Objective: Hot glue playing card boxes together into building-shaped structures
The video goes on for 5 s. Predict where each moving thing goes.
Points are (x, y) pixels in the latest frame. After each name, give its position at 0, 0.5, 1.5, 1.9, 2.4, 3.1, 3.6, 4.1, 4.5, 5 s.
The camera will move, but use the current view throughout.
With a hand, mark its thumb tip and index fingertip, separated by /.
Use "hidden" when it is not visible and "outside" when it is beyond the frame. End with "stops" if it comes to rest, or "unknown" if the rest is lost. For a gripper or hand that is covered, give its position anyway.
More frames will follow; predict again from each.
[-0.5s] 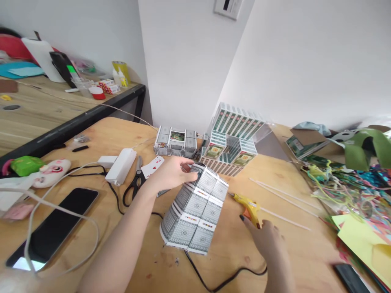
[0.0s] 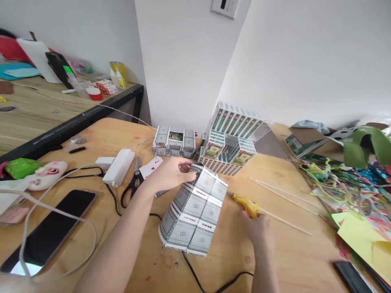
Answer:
yellow hot glue gun: (249, 206) (244, 187) (231, 181) (232, 179) (241, 182) (242, 169) (244, 169) (243, 171) (244, 172) (243, 175)
left hand: (194, 176)/(196, 172) (197, 178)/(198, 173) (198, 178)/(198, 171) (199, 178)/(197, 173) (199, 178)/(197, 174) (197, 179)/(197, 173) (198, 179)/(198, 173) (202, 178)/(201, 174) (203, 179)/(204, 173) (205, 173)/(205, 172)
right hand: (244, 210)/(249, 215) (238, 202)/(255, 191) (243, 199)/(248, 185) (244, 195)/(249, 184) (249, 197)/(259, 189) (242, 186)/(253, 176) (250, 185)/(254, 174) (250, 188)/(253, 177) stops

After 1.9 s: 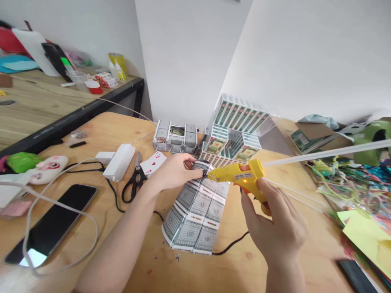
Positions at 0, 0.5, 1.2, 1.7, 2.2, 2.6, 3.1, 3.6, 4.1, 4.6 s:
yellow hot glue gun: (243, 176) (252, 179) (248, 165) (250, 164) (249, 167) (250, 168) (248, 171) (239, 175) (242, 179) (270, 185)
left hand: (201, 174)/(199, 168) (201, 173)/(198, 169) (199, 174)/(199, 169) (200, 175)/(200, 169) (204, 174)/(203, 170) (205, 175)/(206, 169) (207, 169)/(207, 168) (207, 173)/(203, 175) (209, 172)/(206, 175) (207, 171)/(205, 171)
right hand: (249, 192)/(255, 180) (254, 194)/(266, 186) (246, 182)/(258, 172) (255, 182)/(260, 170) (255, 185)/(259, 173) (254, 185)/(259, 173) (253, 188)/(257, 176) (246, 191)/(248, 180) (247, 195)/(253, 185) (260, 197)/(281, 194)

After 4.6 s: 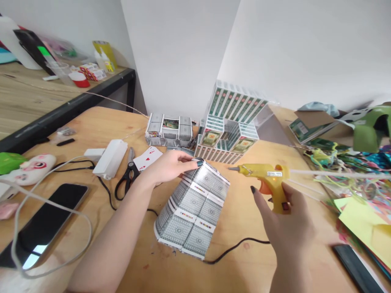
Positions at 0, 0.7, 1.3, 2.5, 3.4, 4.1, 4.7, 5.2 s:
grey playing-card box structure: (193, 211) (198, 205) (207, 180) (206, 189) (204, 186) stops
yellow hot glue gun: (266, 177) (259, 197) stops
left hand: (201, 165)/(199, 165) (203, 166)/(205, 161) (197, 162)/(197, 141) (208, 157)/(196, 148) (214, 164)/(210, 150) (211, 168)/(214, 149) (214, 168)/(215, 151) (214, 166)/(211, 151)
right hand: (256, 190)/(277, 185) (237, 181)/(224, 174) (231, 162)/(227, 147) (235, 156)/(226, 155) (215, 173)/(227, 148) (213, 174)/(225, 150) unknown

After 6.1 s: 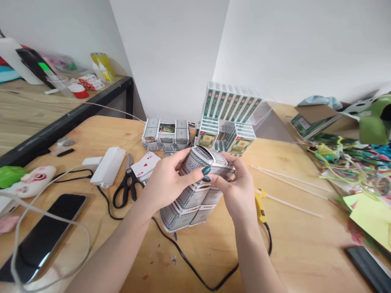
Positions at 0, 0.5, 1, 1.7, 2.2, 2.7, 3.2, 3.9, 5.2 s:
right hand: (210, 174)/(219, 157) (208, 174)/(219, 157) (208, 174)/(218, 158) (198, 177)/(214, 155) (205, 177)/(221, 157) (203, 176)/(221, 157) (194, 182)/(216, 155) (198, 180)/(216, 157) (198, 187)/(215, 156)

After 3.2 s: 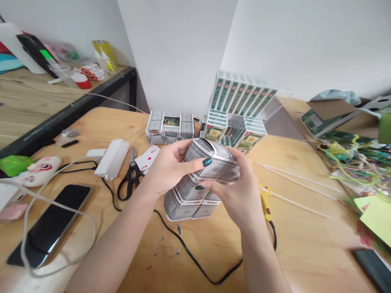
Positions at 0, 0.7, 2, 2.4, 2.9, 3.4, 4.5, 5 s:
grey playing-card box structure: (199, 181) (198, 184) (197, 187) (198, 186) (199, 183) (204, 183) (208, 184) (210, 185)
left hand: (208, 164)/(208, 144) (211, 165)/(211, 147) (215, 165)/(211, 148) (212, 164)/(211, 148) (213, 168)/(210, 148) (217, 169)/(212, 149) (218, 171)/(215, 153) (219, 171)/(219, 149)
right hand: (201, 178)/(224, 150) (205, 176)/(224, 152) (205, 184)/(223, 151) (207, 179)/(222, 152) (206, 181)/(225, 152) (228, 163)/(230, 149) (229, 163)/(233, 151) (227, 161)/(232, 151)

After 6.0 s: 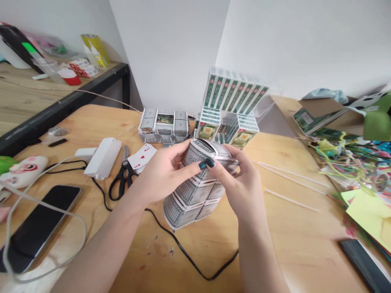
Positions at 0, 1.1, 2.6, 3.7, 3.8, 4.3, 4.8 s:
grey playing-card box structure: (197, 185) (175, 169) hidden (175, 178) (175, 178) (175, 173) (189, 177)
left hand: (205, 167)/(209, 143) (171, 146)/(170, 126) unknown
right hand: (211, 163)/(220, 147) (240, 154)/(237, 153) (226, 158)/(218, 150) (204, 184)/(191, 160) (205, 184)/(191, 161) (210, 165)/(199, 153) (206, 162)/(199, 166)

